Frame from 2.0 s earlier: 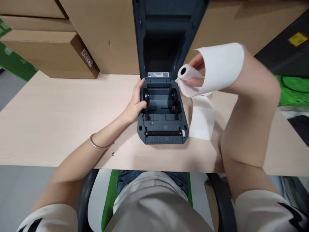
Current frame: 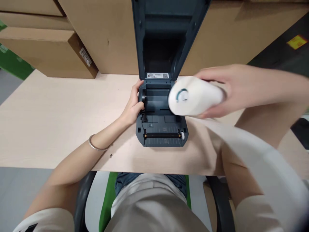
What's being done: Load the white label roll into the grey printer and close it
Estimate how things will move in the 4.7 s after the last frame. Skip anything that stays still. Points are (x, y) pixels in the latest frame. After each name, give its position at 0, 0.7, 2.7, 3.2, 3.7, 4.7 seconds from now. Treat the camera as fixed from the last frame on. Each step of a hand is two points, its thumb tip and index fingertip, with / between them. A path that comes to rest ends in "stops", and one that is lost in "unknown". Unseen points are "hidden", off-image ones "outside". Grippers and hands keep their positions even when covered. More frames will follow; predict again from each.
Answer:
large white label roll: (194, 96) (158, 98) (160, 101) (160, 101) hidden hidden
grey printer lid: (165, 35) (165, 35) (164, 42) (170, 37) (169, 98) (164, 110)
left hand: (146, 105)/(143, 82) (146, 105)/(143, 82) (142, 108)/(142, 81) (126, 95)/(126, 74) (118, 94)/(141, 78) (152, 123)/(164, 102)
right hand: (196, 115)/(188, 92) (159, 110)/(156, 95) (197, 41)/(183, 36) (219, 25)/(174, 37) (166, 68)/(156, 72) (151, 83)/(147, 76)

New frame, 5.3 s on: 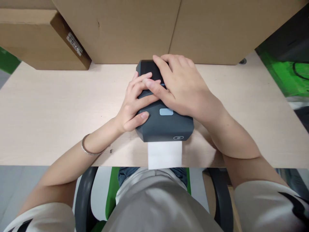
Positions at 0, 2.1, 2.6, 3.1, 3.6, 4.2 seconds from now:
grey printer lid: (165, 102) (163, 101) (163, 101) (166, 87) (163, 47) (162, 27)
left hand: (148, 120)/(163, 96) (150, 145)/(169, 107) (149, 147)/(166, 108) unknown
right hand: (144, 82)/(142, 62) (174, 133)/(172, 91) (176, 132)/(170, 116) (197, 135)/(181, 93) unknown

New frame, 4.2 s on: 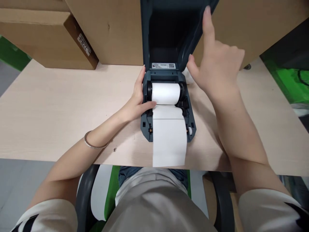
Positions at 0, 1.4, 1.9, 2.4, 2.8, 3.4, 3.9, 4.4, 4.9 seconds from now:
large white label roll: (166, 93) (229, 61) (211, 78) (213, 80) (213, 83) stops
small white paper roll: (187, 76) (187, 76) (187, 76) (187, 76) (187, 75) (190, 83) (189, 84) (210, 57) (162, 94)
grey printer lid: (171, 31) (174, 25) stops
left hand: (155, 107)/(144, 67) (150, 102)/(145, 76) stops
right hand: (193, 54)/(210, 8) (217, 84)/(226, 55) (208, 86)/(214, 72) (199, 77)/(204, 60) (182, 83)/(184, 67) (189, 79)/(187, 73) (184, 93)/(186, 91) (199, 73)/(209, 62) (164, 98)/(165, 93)

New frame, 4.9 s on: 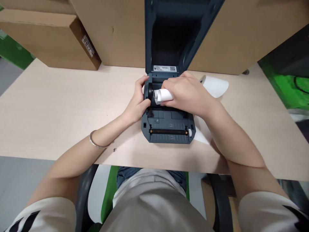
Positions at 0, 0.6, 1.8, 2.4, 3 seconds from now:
right hand: (164, 100)/(166, 95) (173, 115)/(175, 116) (177, 146)/(167, 138) (167, 144)/(179, 155) (165, 143)/(165, 141)

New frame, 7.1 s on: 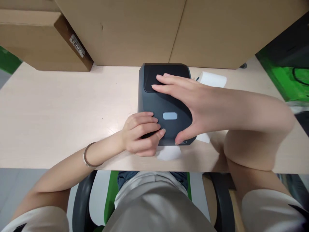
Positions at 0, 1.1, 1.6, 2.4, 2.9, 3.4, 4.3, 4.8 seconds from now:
small white paper roll: (161, 99) (161, 99) (161, 99) (161, 99) (159, 100) (168, 97) (192, 82) (189, 79)
grey printer lid: (167, 105) (170, 103) (170, 75) (170, 23) (169, 19) stops
left hand: (156, 140)/(162, 137) (154, 149)/(157, 125) (139, 116)/(129, 95) (150, 100)/(142, 89) (151, 103)/(145, 89) (144, 102)/(147, 87) stops

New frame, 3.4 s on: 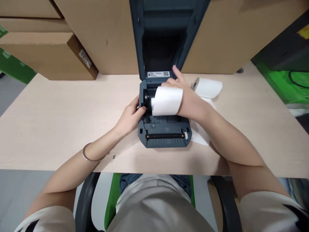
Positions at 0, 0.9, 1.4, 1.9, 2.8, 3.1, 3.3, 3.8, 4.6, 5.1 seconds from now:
large white label roll: (208, 88) (208, 88) hidden hidden (161, 100) stops
small white paper roll: (165, 102) (188, 88) (184, 85) stops
grey printer lid: (164, 35) (164, 35) (164, 35) (164, 35) (164, 35) (164, 35) (164, 35) (164, 35) (179, 43) (185, 46)
left hand: (144, 107)/(147, 93) (144, 107)/(147, 93) (145, 107)/(148, 93) (145, 107)/(148, 92) (144, 107)/(148, 93) (144, 107)/(150, 93) (143, 107)/(150, 94) (144, 107)/(145, 95) (151, 163)/(159, 144) (111, 108)/(111, 72)
right hand: (161, 97)/(159, 101) (188, 84)/(184, 81) unknown

